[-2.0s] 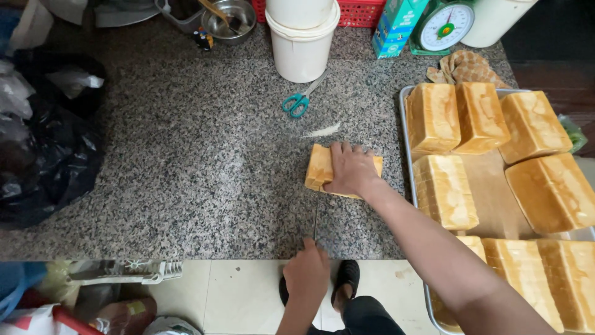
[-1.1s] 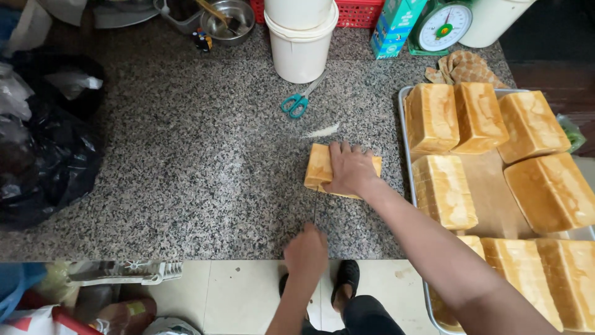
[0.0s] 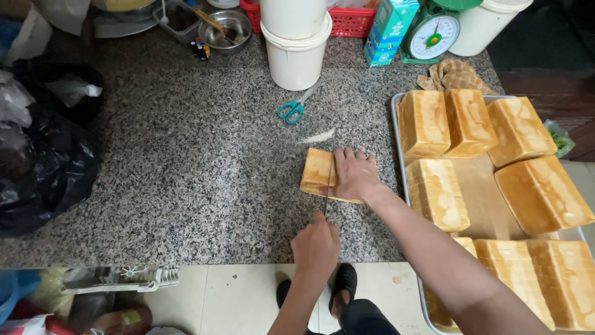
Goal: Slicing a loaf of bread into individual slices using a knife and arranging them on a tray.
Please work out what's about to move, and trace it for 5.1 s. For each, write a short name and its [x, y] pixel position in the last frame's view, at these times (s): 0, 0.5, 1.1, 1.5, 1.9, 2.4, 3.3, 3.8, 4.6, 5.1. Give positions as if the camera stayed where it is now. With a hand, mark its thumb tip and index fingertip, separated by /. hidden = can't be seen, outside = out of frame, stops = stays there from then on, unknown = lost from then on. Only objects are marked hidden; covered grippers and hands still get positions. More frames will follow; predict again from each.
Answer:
long bread knife: [328, 191] [328, 191] [324, 209] [324, 207] [322, 207] [319, 223] [318, 216] [320, 204] [335, 191] [336, 191]
left hand: [328, 223]/[321, 220] [327, 224]/[320, 221] [326, 241]/[320, 244] [327, 242]/[315, 230] [324, 239]/[311, 221] [325, 258]/[308, 243] [323, 246]/[317, 248] [324, 230]/[317, 228] [335, 225]/[329, 227] [336, 225]/[331, 227]

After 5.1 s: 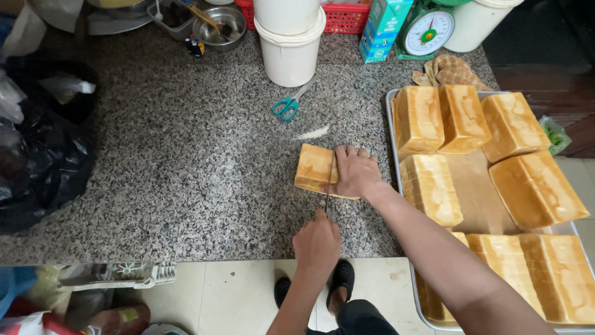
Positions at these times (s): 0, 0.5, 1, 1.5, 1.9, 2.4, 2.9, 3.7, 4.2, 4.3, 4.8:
long bread knife: [329, 187] [328, 189] [323, 214] [322, 217] [321, 220] [322, 208] [323, 199] [326, 198] [338, 185] stops
left hand: [329, 220]/[325, 223] [331, 223]/[321, 217] [327, 249]/[314, 236] [328, 252]/[316, 248] [325, 255]/[311, 240] [325, 241]/[320, 243] [328, 223]/[314, 215] [329, 217]/[323, 219] [339, 217]/[331, 216] stops
right hand: [321, 190]/[337, 154] [321, 190]/[337, 155] [322, 191]/[336, 155] [325, 191]/[337, 157] [325, 191]/[338, 156] [325, 190]/[339, 155] [328, 189]/[339, 152] [327, 192]/[338, 151] [338, 194]/[348, 150] [335, 196]/[347, 149] [329, 195]/[345, 157]

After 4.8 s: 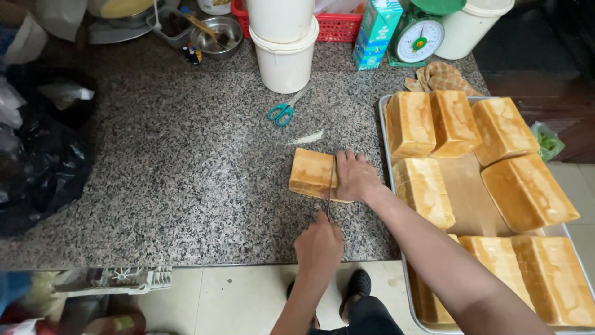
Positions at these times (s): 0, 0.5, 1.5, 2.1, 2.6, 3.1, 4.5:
long bread knife: [330, 191] [330, 191] [327, 214] [327, 207] [327, 203] [323, 216] [323, 211]
left hand: [332, 223]/[324, 222] [331, 224]/[319, 213] [329, 247]/[324, 250] [328, 235]/[323, 233] [331, 225]/[323, 223] [328, 246]/[322, 242] [328, 238]/[323, 243]

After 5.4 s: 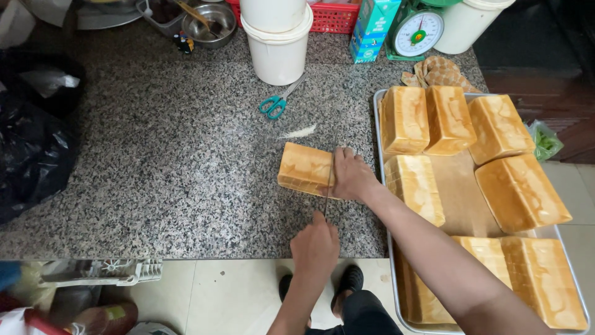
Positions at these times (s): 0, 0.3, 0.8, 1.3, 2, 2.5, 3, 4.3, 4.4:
long bread knife: [328, 191] [324, 206] [322, 217] [324, 206] [320, 222] [321, 204] [320, 202] [336, 190] [336, 190]
left hand: [329, 223]/[321, 222] [326, 242]/[316, 232] [324, 252]/[313, 242] [327, 234]/[317, 228] [324, 255]/[310, 242] [325, 230]/[321, 233] [325, 227]/[316, 224] [336, 226]/[329, 223] [336, 227]/[330, 228]

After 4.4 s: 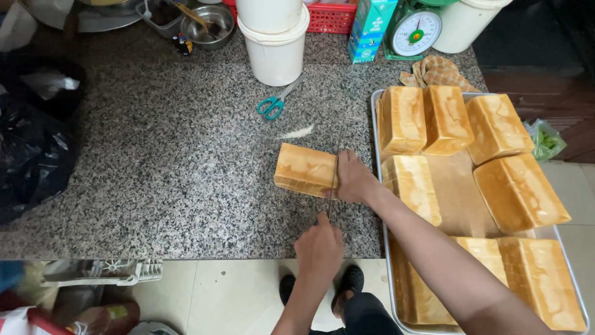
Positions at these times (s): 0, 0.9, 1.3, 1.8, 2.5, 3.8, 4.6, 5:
long bread knife: [332, 190] [331, 197] [328, 204] [326, 205] [325, 209] [323, 209] [337, 194] [337, 195]
left hand: [331, 227]/[326, 229] [332, 230]/[328, 234] [332, 232]/[327, 235] [333, 233]/[325, 234] [327, 237]/[324, 237] [326, 235]/[320, 235] [338, 225]/[329, 216] [336, 231]/[330, 230]
right hand: [325, 198]/[337, 163] [329, 195]/[335, 161] [331, 196]/[337, 160] [331, 199]/[335, 159] [331, 199]/[335, 161] [328, 196]/[334, 158] [347, 156]/[346, 150] [350, 157]/[346, 149]

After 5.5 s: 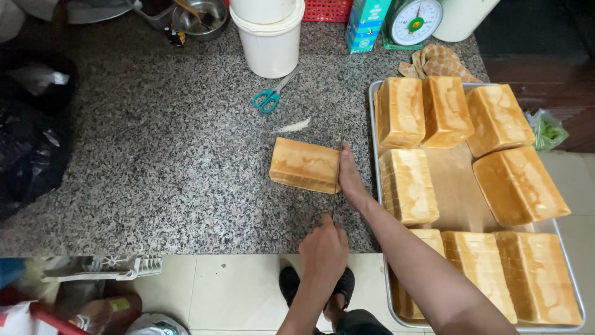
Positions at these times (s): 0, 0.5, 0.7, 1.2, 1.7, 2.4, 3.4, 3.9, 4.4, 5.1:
long bread knife: [335, 194] [333, 212] [334, 202] [332, 218] [333, 206] [330, 224] [332, 198] [329, 213] [327, 217] [336, 195]
left hand: [337, 226]/[331, 227] [336, 243]/[333, 246] [336, 231]/[333, 238] [336, 251]/[329, 249] [340, 236]/[336, 243] [335, 256]/[327, 256] [335, 221]/[332, 225] [337, 238]/[329, 243] [333, 249]/[325, 249] [335, 229]/[333, 231]

